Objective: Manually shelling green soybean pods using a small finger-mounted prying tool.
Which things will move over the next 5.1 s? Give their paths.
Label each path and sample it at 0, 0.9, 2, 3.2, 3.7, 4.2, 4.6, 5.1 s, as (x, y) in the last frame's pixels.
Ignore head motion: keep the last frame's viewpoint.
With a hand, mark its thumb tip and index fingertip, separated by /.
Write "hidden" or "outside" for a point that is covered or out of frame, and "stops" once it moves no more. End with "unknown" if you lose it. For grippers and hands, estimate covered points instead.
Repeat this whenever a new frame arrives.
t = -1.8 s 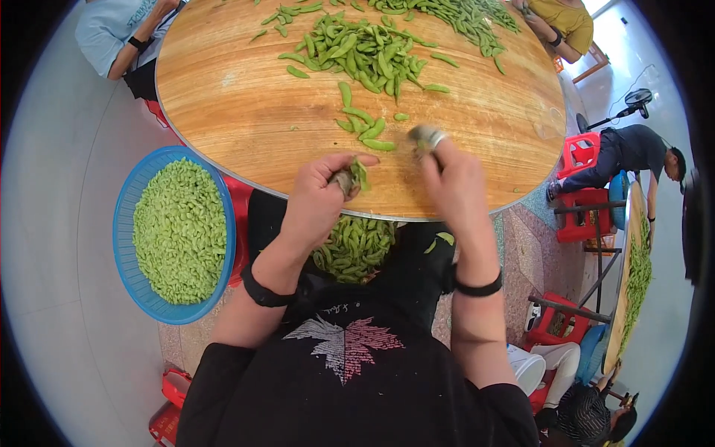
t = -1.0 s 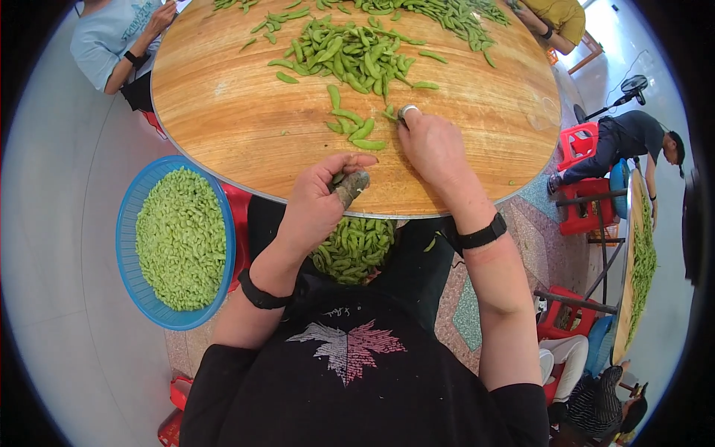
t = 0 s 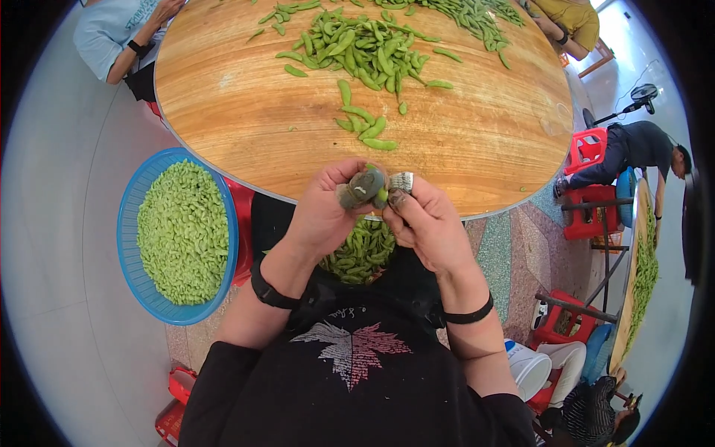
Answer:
small black-handled prying tool: (395, 199) (413, 194) (397, 206) (408, 155) (395, 211) (390, 208) (396, 192) (399, 178)
plump green soybean pod: (381, 144) (381, 144) (372, 177) (372, 205) hidden hidden hidden hidden
broad green soybean pod: (374, 129) (374, 129) (374, 129) (382, 145) (364, 186) (370, 196) (372, 169) (359, 166)
left hand: (374, 187)/(374, 172) (378, 198)/(390, 169) (366, 170)/(368, 160) (369, 205)/(377, 193) (363, 178)/(368, 171) (370, 193)/(376, 193) (377, 186)/(381, 174) (367, 178)/(374, 161)
right hand: (398, 191)/(393, 207) (394, 190)/(391, 188) (395, 185)/(387, 204) (399, 158)/(404, 151) (393, 189)/(384, 209) (389, 198)/(382, 209) (395, 189)/(390, 200) (378, 179)/(380, 174)

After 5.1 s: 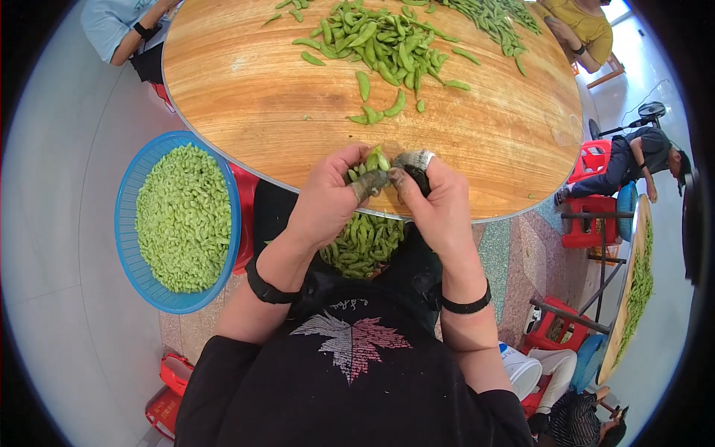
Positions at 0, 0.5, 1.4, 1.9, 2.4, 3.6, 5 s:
small black-handled prying tool: (414, 177) (406, 177) (402, 183) (392, 196) (414, 188) (403, 183) hidden
short green soybean pod: (420, 106) (420, 106) (420, 106) (420, 106) (420, 106) (383, 178) hidden
left hand: (383, 174)/(391, 157) (377, 161)/(381, 142) (358, 152)/(360, 139) (382, 179)/(377, 170) (354, 174)/(364, 160) (369, 169)/(375, 157) (371, 184)/(386, 171)
right hand: (393, 176)/(395, 171) (391, 171)/(400, 166) (382, 175)/(385, 173) (386, 196)/(400, 199) (391, 195)/(390, 192) (397, 169)/(392, 183) (408, 128)/(412, 120)

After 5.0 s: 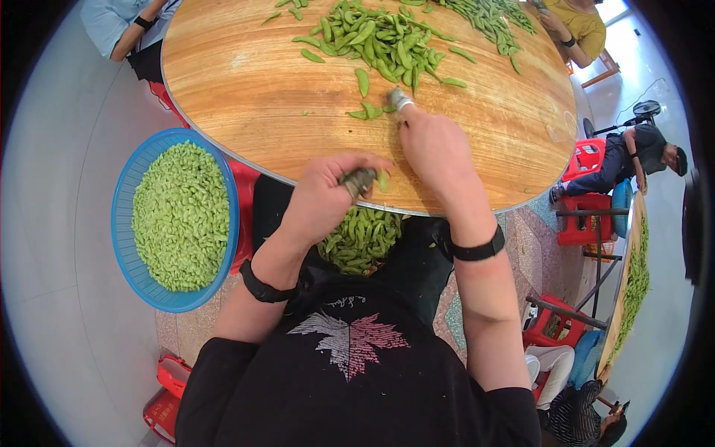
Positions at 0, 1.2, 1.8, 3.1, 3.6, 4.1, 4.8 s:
small black-handled prying tool: hidden (398, 197) (407, 187) (423, 156) (407, 159) (393, 124) (398, 182)
curved green soybean pod: (390, 107) (376, 172) (375, 151) (394, 159) (374, 173) hidden hidden
green soybean pod: (370, 111) (370, 111) (370, 111) (370, 111) (370, 111) (370, 111) (376, 159)
handful of shelled soybeans: hidden hidden (358, 161) hidden (350, 159) (176, 167) hidden
left hand: (369, 178)/(383, 166) (369, 156)/(376, 155) (395, 169)/(389, 151) (385, 171)/(400, 143) (375, 166)/(375, 147) (179, 162)/(182, 150) (366, 159)/(374, 151)
right hand: (403, 123)/(407, 116) (399, 177)/(383, 189) (397, 179)/(394, 186) (409, 150)/(404, 154) (391, 150)/(390, 153) (384, 125)/(387, 109) (394, 170)/(390, 184)

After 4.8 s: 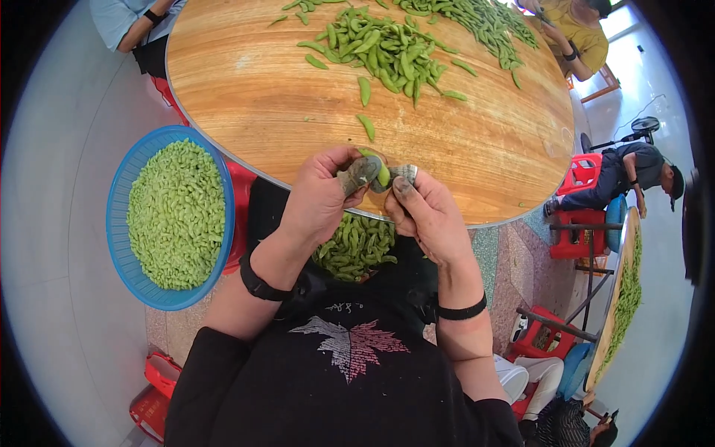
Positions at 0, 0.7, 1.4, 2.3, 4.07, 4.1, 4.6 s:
small black-handled prying tool: (399, 192) (401, 196) (389, 162) (386, 213) (396, 185) (396, 187) (393, 206)
green soybean pod: (379, 169) (370, 172) (401, 231) hidden hidden hidden hidden
slim green soybean pod: (366, 127) (366, 127) (358, 157) (367, 194) hidden hidden hidden
straight green soybean pod: (364, 91) (364, 91) (364, 91) (364, 91) (379, 175) (377, 177) (376, 198)
left hand: (368, 168)/(377, 160) (384, 186)/(379, 174) (358, 187)/(365, 164) (367, 185)/(372, 185) (369, 171)/(380, 157) (364, 168)/(373, 155) (368, 179)/(377, 173)
right hand: (396, 181)/(391, 194) (390, 187)/(382, 199) (377, 167)/(383, 166) (382, 195)/(371, 198) (395, 171)/(384, 181) (393, 175)/(384, 189) (389, 196)/(384, 210)

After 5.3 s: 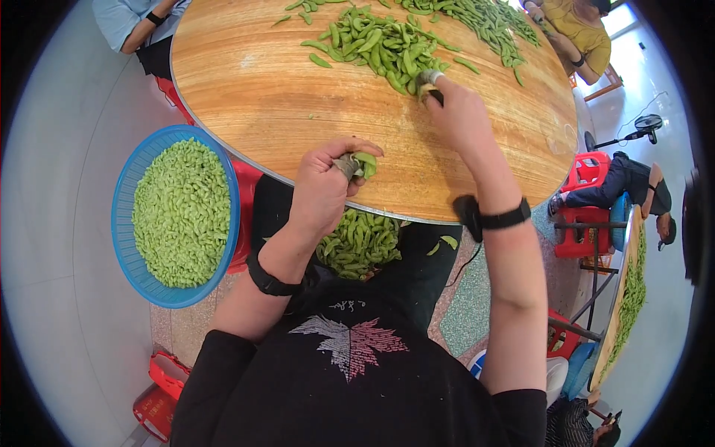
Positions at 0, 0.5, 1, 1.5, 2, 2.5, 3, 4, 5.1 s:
small black-handled prying tool: (432, 96) (423, 135) (399, 185) (398, 203) (400, 196) (423, 133) (412, 138) (393, 206) (394, 183)
straight green soybean pod: (365, 164) (388, 180) hidden hidden hidden hidden hidden hidden hidden
green soybean pod: (422, 89) (405, 139) (383, 180) (372, 174) (375, 165) (371, 175) (391, 221) hidden hidden
curved green soybean pod: hidden (401, 110) (401, 110) (401, 110) (401, 110) (402, 110) (393, 135) (380, 199) (363, 204)
handful of shelled soybeans: hidden (355, 171) (356, 172) (357, 173) (358, 174) hidden hidden hidden (331, 192)
left hand: (362, 162)/(377, 146) (389, 178)/(392, 155) (370, 158)/(368, 148) (370, 157)/(369, 158) (389, 182)/(388, 164) (359, 163)/(369, 153) (375, 175)/(384, 149) (380, 189)/(380, 183) (357, 203)/(359, 189)
right hand: (430, 98)/(426, 96) (414, 138)/(414, 140) (392, 181)/(392, 195) (393, 183)/(385, 195) (393, 187)/(386, 198) (413, 131)/(413, 124) (411, 142)/(407, 141) (392, 197)/(387, 211) (386, 178)/(383, 185)

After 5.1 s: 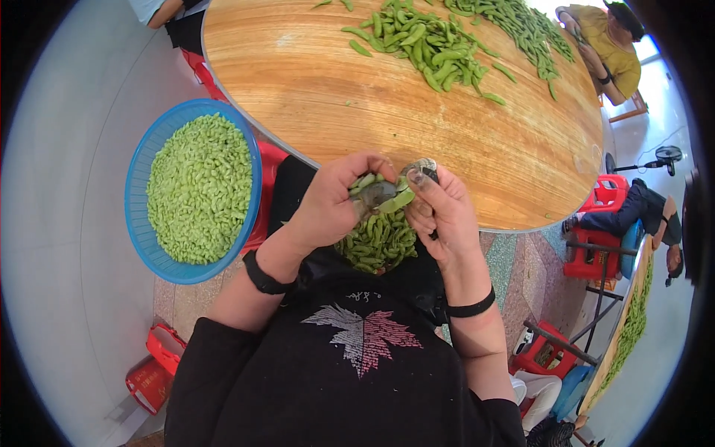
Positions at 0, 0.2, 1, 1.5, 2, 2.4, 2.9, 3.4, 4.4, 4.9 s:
small black-handled prying tool: (428, 181) (433, 183) (517, 88) (473, 115) (475, 171) (466, 163) (448, 203) (442, 211) (415, 204) (458, 212)
handful of shelled soybeans: (363, 182) (266, 171) hidden hidden hidden hidden hidden hidden hidden hidden
bunch of green soybean pods: (428, 47) (428, 47) (437, 50) (437, 85) (430, 95) stops
green soybean pod: hidden hidden hidden hidden (458, 154) (449, 146) (433, 175) (431, 190) (415, 174) (385, 190)
left hand: (388, 196)/(391, 182) (266, 170)/(274, 152) (410, 46)/(402, 10) (411, 101)/(424, 62) (411, 154)/(422, 138) (417, 182)/(423, 170) (425, 166)/(428, 156) (419, 173)/(431, 174) (414, 180)/(427, 176) (385, 179)/(400, 152)
right hand: (420, 175)/(416, 181) (414, 185)/(412, 190) (509, 84)/(515, 81) (469, 114)/(475, 105) (468, 171)/(477, 164) (461, 166)/(472, 160) (449, 191)/(439, 201) (443, 201)/(433, 210) (418, 208)/(427, 212) (438, 221)/(437, 204)

